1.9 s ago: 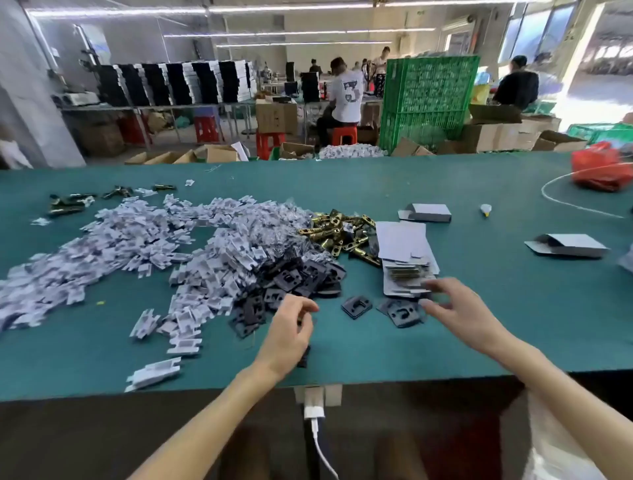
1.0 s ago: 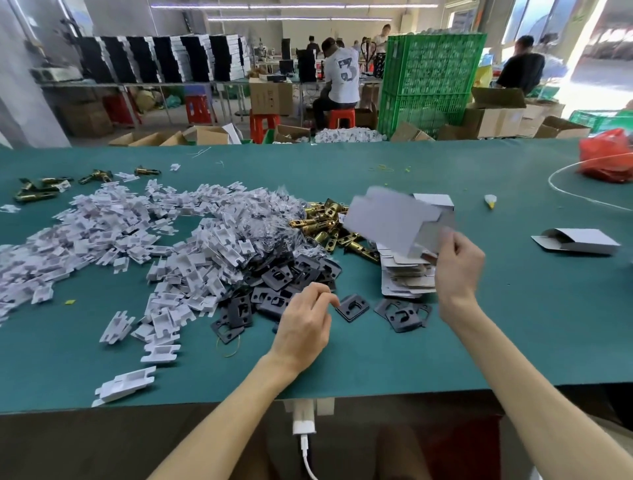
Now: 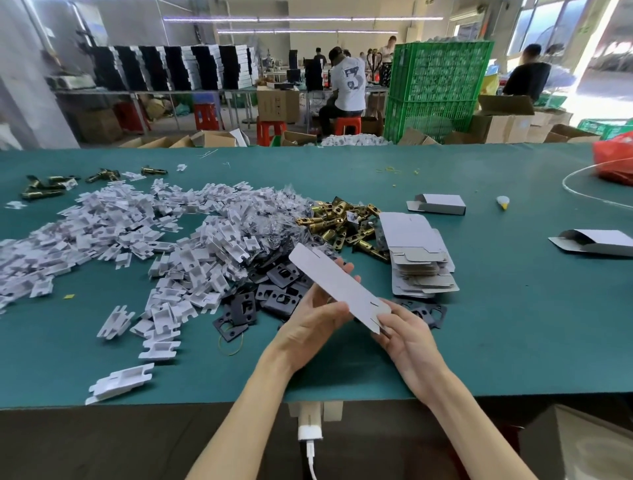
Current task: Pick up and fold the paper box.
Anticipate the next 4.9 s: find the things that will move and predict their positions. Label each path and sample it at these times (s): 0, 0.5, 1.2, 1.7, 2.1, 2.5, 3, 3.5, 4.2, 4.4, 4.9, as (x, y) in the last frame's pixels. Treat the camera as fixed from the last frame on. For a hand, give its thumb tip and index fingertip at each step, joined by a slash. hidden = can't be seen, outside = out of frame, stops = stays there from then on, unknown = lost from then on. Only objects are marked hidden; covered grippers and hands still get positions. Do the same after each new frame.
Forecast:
white paper box: (339, 287) (341, 295) (348, 309) (344, 304) (345, 309) (357, 321) (355, 332) (356, 339) (369, 343) (365, 339) (351, 315)
left hand: (357, 305)/(351, 271) (359, 321)/(353, 272) (349, 302)/(350, 293) (336, 284)/(335, 283) (331, 290)/(332, 286) (342, 292)/(351, 282) (346, 297)/(349, 292) (346, 298)/(349, 279) (364, 307)/(359, 282) (356, 302)/(349, 279) (335, 287)/(322, 268)
right hand: (377, 316)/(370, 302) (374, 316)/(372, 300) (378, 305)/(370, 300) (359, 315)/(361, 323) (363, 311)/(362, 319) (374, 305)/(381, 279) (375, 310)/(376, 298) (373, 312)/(372, 301) (375, 308)/(380, 299) (381, 305)/(373, 293) (366, 317)/(366, 293)

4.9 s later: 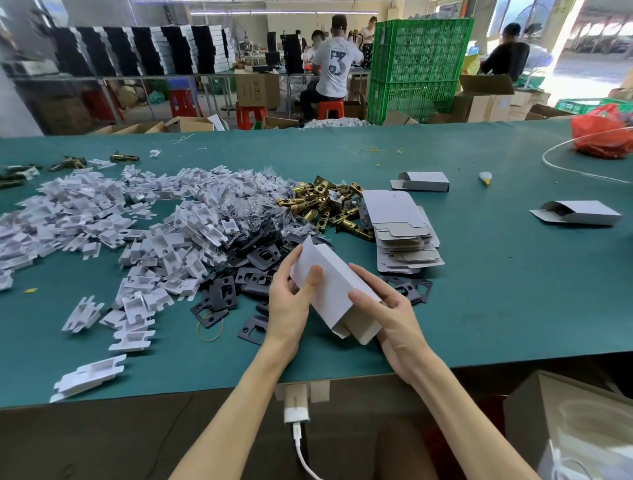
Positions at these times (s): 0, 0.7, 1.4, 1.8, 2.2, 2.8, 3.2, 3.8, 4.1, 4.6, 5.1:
white paper box: (334, 290) (329, 288) (370, 273) (369, 273) (359, 271) (356, 279) (357, 283) (357, 281) (361, 278) (360, 279) (357, 282)
left hand: (318, 263)/(304, 246) (306, 263)/(298, 253) (343, 299)/(343, 279) (333, 281)/(325, 253) (313, 273)/(318, 258) (307, 275)/(319, 264) (314, 274)/(320, 262) (304, 271)/(320, 268) (309, 270)/(320, 259) (307, 272)/(313, 257) (303, 267)/(318, 265)
right hand: (350, 291)/(350, 268) (347, 298)/(352, 279) (390, 265)/(370, 265) (361, 287)/(382, 263) (367, 281)/(370, 270) (364, 286)/(366, 276) (359, 289)/(362, 276) (361, 288)/(362, 277) (366, 285)/(367, 272) (365, 286)/(365, 273) (362, 289)/(361, 275)

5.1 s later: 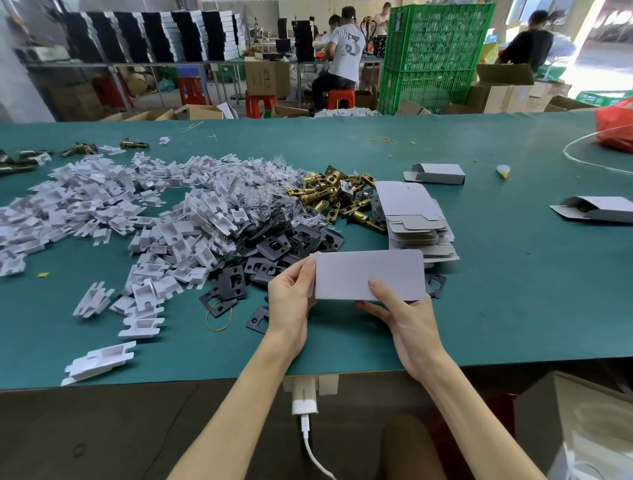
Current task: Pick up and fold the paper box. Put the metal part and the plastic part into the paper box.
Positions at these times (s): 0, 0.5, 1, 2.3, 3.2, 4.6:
white paper box: (369, 275) (372, 275) (373, 275) (360, 269) (324, 252) (346, 268)
brass door latch: (368, 222) (368, 222) (368, 222) (368, 222) hidden (347, 195)
left hand: (313, 259)/(329, 256) (319, 267)/(328, 248) (333, 275)/(337, 249) (366, 303)/(363, 274) (338, 277)/(329, 260) (352, 300)/(348, 274)
right hand: (374, 283)/(373, 268) (376, 282)/(378, 268) (373, 281)/(375, 267) (368, 279)/(368, 269) (361, 239)/(367, 215) (367, 162)/(365, 166)

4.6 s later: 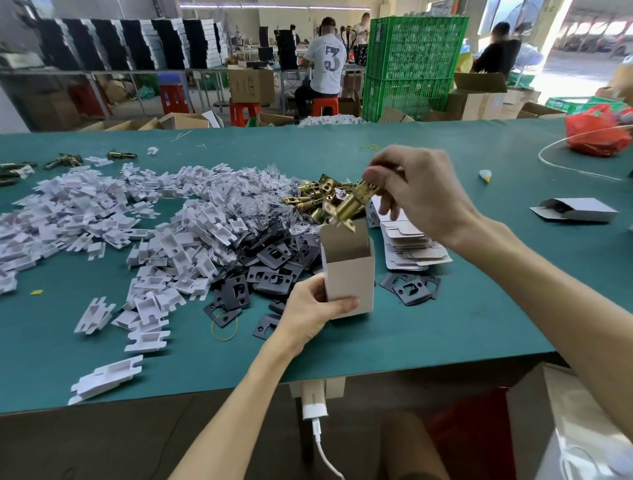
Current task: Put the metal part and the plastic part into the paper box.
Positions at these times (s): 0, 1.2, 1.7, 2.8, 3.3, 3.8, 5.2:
white paper box: (348, 273) (318, 263) (325, 263) (326, 282) (330, 277) (335, 272) (328, 267)
black plastic plate: hidden (360, 283) (365, 282) (291, 243) hidden hidden hidden
left hand: (356, 305)/(350, 279) (331, 279)/(320, 266) (338, 283)/(326, 265) (333, 287)/(332, 277) unknown
right hand: (369, 174)/(367, 177) (360, 280)/(358, 257) (359, 295)/(363, 270) (290, 246)/(287, 228) (209, 270)/(212, 255) (283, 212)/(277, 201) (376, 289)/(381, 270)

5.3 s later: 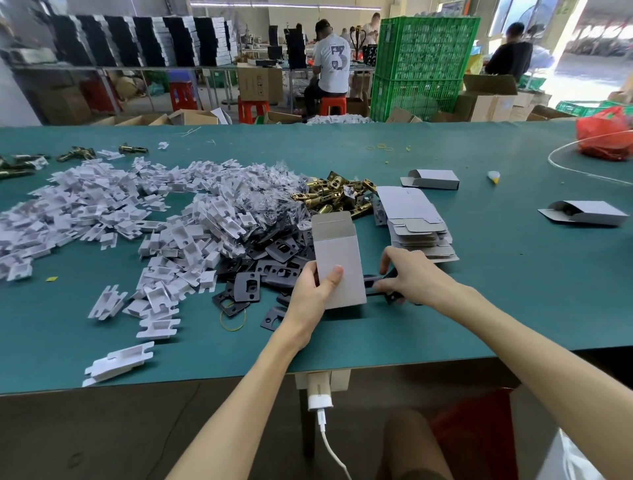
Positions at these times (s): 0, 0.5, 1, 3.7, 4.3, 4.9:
white paper box: (338, 262) (344, 265) (347, 268) (346, 274) (345, 268) (346, 267)
black plastic plate: (390, 285) (370, 207) (342, 237) hidden hidden hidden
small clear bag of screws: hidden hidden hidden (280, 175) (350, 235) hidden
left hand: (340, 265)/(334, 261) (345, 269)/(338, 262) (352, 271)/(343, 263) (343, 275)/(341, 270) (352, 269)/(343, 263) (353, 272)/(343, 263)
right hand: (376, 285)/(386, 276) (365, 211)/(364, 207) (352, 234)/(347, 225) (281, 193)/(284, 187) (347, 225)/(347, 223) (341, 232)/(356, 239)

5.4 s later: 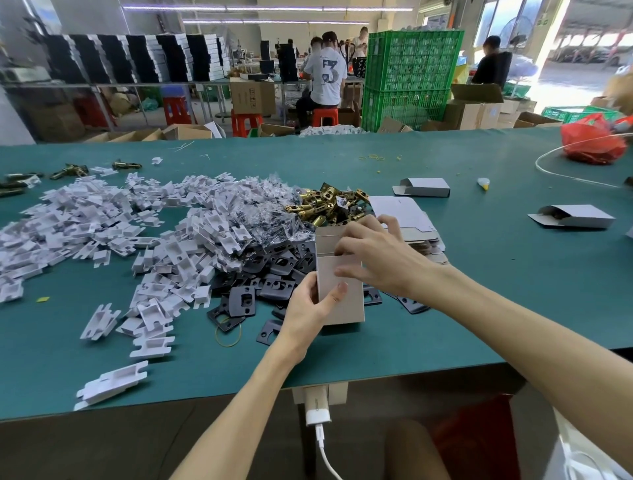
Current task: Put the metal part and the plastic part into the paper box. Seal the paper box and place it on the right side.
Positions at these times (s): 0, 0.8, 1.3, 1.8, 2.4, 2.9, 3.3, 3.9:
white paper box: (339, 279) (341, 278) (337, 281) (352, 318) (352, 321) (345, 315) (358, 311) (360, 302)
left hand: (347, 283)/(338, 273) (346, 284)/(335, 272) (341, 277)/(314, 241) (330, 278)/(339, 290) (331, 277)/(341, 281) (325, 268)/(328, 284) (329, 277)/(342, 274) (330, 276)/(341, 273)
right hand: (333, 266)/(342, 252) (395, 236)/(400, 223) (354, 267)/(358, 240) (363, 287)/(355, 283) (356, 287)/(358, 281) (342, 303)/(345, 268) (360, 294)/(360, 281) (380, 279)/(367, 280)

